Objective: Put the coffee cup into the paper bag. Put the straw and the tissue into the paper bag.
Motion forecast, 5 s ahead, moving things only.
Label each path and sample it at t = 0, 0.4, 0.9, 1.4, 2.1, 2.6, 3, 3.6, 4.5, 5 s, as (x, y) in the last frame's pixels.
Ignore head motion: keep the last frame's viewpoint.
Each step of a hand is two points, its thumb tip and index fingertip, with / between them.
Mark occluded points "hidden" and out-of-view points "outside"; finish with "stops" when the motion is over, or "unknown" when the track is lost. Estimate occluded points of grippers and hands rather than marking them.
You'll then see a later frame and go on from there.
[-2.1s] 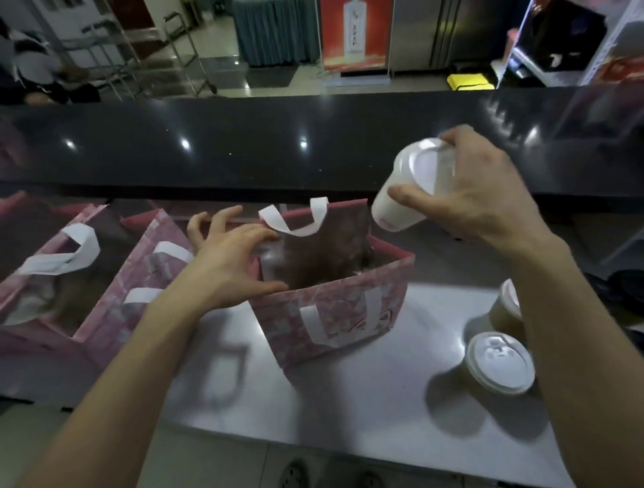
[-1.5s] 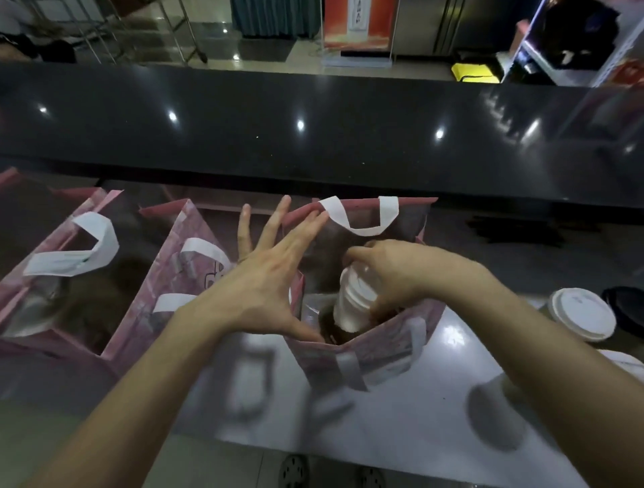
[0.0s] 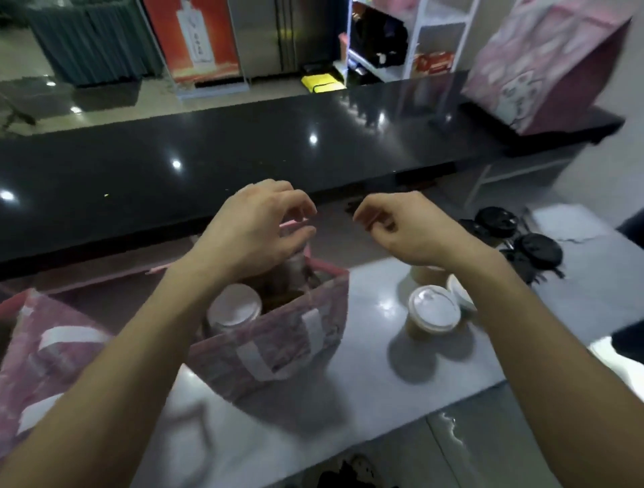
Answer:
brown coffee cup with white lid: (431, 313) (424, 312) (317, 206) (272, 271) (284, 301) (283, 305) (284, 305) (284, 298) (288, 298) hidden
left hand: (314, 227)/(314, 213) (391, 252)/(390, 234) (265, 255)/(263, 243) (247, 316)/(237, 296) (265, 356)/(233, 249) (258, 353)/(231, 248) (260, 348)/(232, 249) (230, 320)/(235, 298) (291, 262)/(293, 235) (503, 248)/(495, 214)
right hand: (378, 226)/(355, 222) (419, 305)/(427, 300) (295, 194)/(306, 158) (283, 296)/(252, 241) (295, 307)/(251, 267) (278, 290)/(242, 279) (287, 296)/(253, 272) (285, 292)/(277, 282) (344, 257)/(336, 222) (585, 265)/(577, 248)

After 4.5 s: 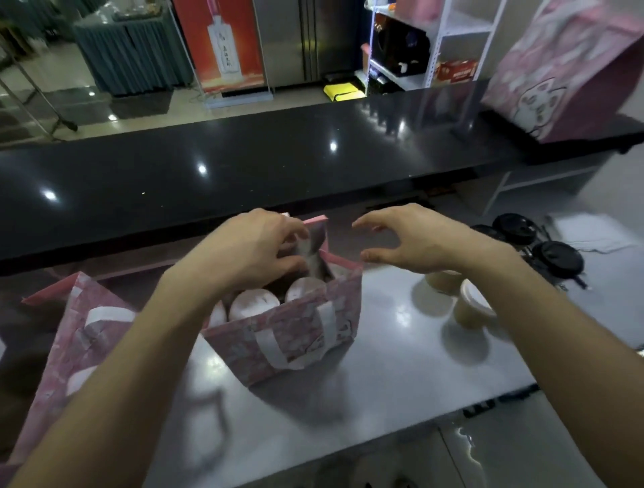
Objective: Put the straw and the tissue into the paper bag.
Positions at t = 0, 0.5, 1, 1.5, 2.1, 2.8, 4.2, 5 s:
wrapped black straws: hidden hidden (563, 254) (561, 250) (578, 224) (577, 211) (582, 189) (605, 199)
white tissue: hidden hidden (590, 229) (590, 229) (582, 227) (593, 221) (608, 205) (598, 190)
left hand: (310, 257)/(312, 233) (518, 252)/(511, 219) (547, 222)/(534, 206) (543, 210)/(528, 197) (577, 212)/(580, 221) (604, 217)/(576, 210) (597, 194)/(591, 193) (606, 206)/(601, 206)
right hand: (359, 255)/(353, 222) (605, 274)/(598, 257) (572, 254)/(578, 260) (564, 261)/(581, 261) (588, 227)/(584, 232) (602, 217)/(603, 220) (622, 198)/(621, 198) (610, 194)/(606, 202)

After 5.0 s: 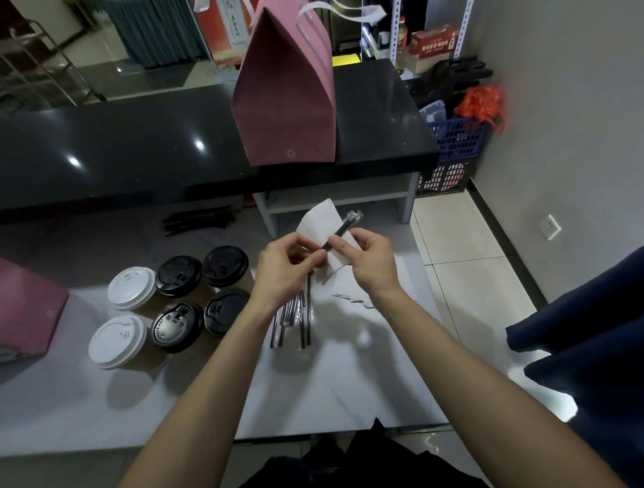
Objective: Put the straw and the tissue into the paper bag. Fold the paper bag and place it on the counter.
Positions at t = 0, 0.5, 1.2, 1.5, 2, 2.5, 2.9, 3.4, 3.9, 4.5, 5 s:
pink cat-print bag with white handles: (28, 310) (28, 310) (28, 310) (28, 310) (28, 310) outside outside outside outside outside outside
wrapped black straws: (327, 244) (307, 228) (28, 202) outside outside outside outside hidden hidden hidden hidden
white tissue: (326, 231) (300, 225) (20, 213) outside outside outside outside hidden hidden hidden hidden
left hand: (325, 254)/(318, 253) (296, 243)/(294, 242) (13, 237)/(21, 232) outside outside outside outside outside outside outside outside
right hand: (331, 239)/(334, 248) (305, 229)/(308, 233) (17, 210)/(31, 207) outside outside outside outside outside outside outside outside

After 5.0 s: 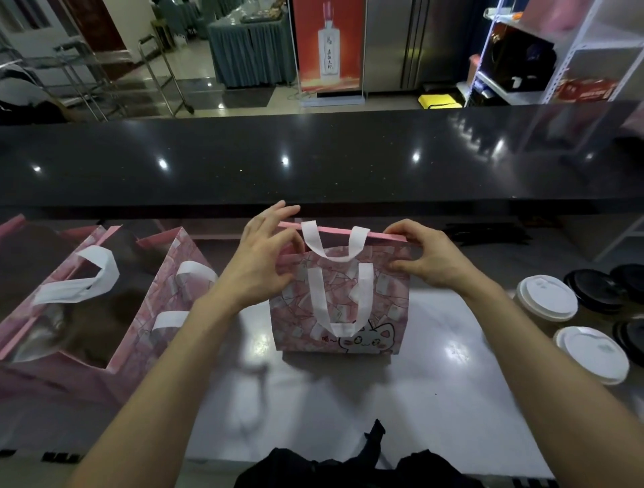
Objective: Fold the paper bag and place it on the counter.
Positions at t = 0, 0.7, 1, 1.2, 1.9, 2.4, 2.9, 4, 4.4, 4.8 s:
pink cat-print bag with white handles: (340, 292) (340, 290) (341, 289) (341, 289) (332, 295) (339, 300) (336, 299) (347, 315) (350, 316) (345, 322)
left hand: (294, 273)/(301, 252) (277, 258)/(280, 237) (284, 259)/(284, 250) (294, 252)/(284, 241) (296, 253)/(301, 247) (309, 259)/(312, 252) (289, 253)/(295, 247) (328, 359)/(301, 292) (339, 397)/(309, 312) (315, 380)/(311, 317)
right hand: (387, 268)/(385, 239) (392, 253)/(385, 227) (384, 259)/(389, 247) (384, 254)/(390, 241) (386, 259)/(381, 255) (358, 262)/(364, 254) (388, 264)/(387, 259) (399, 323)/(397, 294) (368, 384)/(386, 313) (371, 382)/(378, 319)

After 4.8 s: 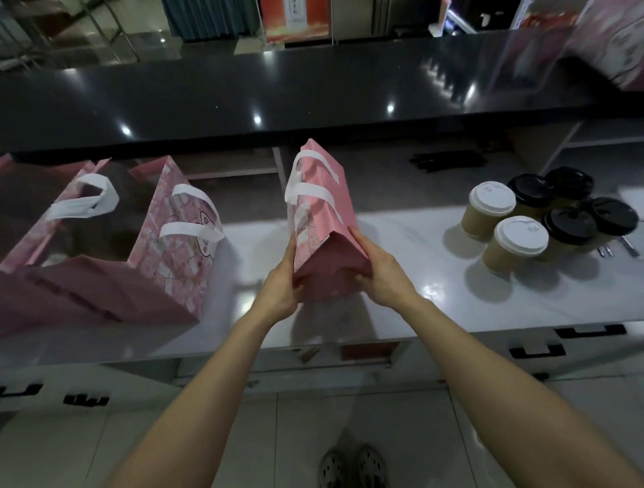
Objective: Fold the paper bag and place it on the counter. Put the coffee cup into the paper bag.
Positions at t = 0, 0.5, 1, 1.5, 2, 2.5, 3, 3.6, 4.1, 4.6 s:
pink cat-print bag with white handles: (324, 226) (386, 114) (527, 33) (547, 40) (567, 34) (572, 32) stops
pink cat-print bag with white handles: (131, 241) (131, 241) (131, 241) (131, 241) (131, 241) (131, 241) (131, 241) (131, 241) (131, 241) (145, 241)
left hand: (303, 282)/(295, 229) (375, 196)/(346, 112) (509, 99)/(541, 5) (546, 88)/(536, 15) (554, 86)/(545, 21) (571, 83)/(545, 28) (512, 126)/(497, 96) (294, 246)/(286, 229) (97, 234)/(78, 231) (80, 235)/(80, 255)
right hand: (350, 276)/(352, 225) (425, 173)/(437, 115) (557, 58)/(574, 25) (574, 93)/(584, 54) (606, 150)/(596, 135) (602, 159)/(588, 144) (562, 156)/(541, 141) (351, 228)/(335, 214) (188, 172)/(193, 170) (159, 174)/(157, 178)

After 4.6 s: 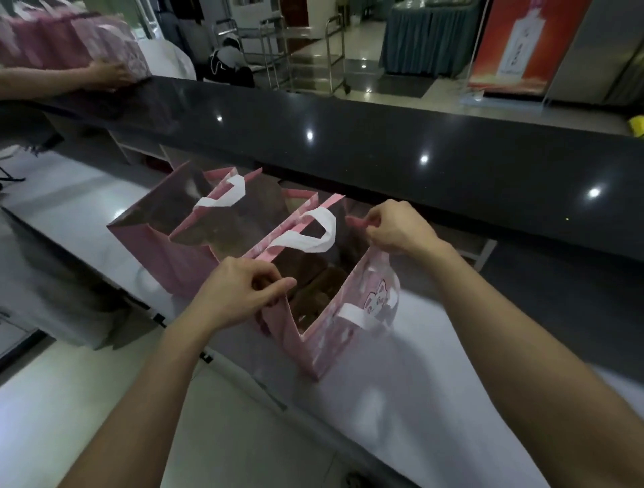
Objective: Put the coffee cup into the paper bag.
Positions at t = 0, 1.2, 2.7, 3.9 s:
brown coffee cup with white lid: hidden outside outside (619, 383)
pink cat-print bag with white handles: (324, 284) (631, 379) outside outside
left hand: (294, 278)/(282, 290) outside/(627, 328) outside outside
right hand: (368, 229)/(363, 231) outside outside (636, 394)/(617, 328)

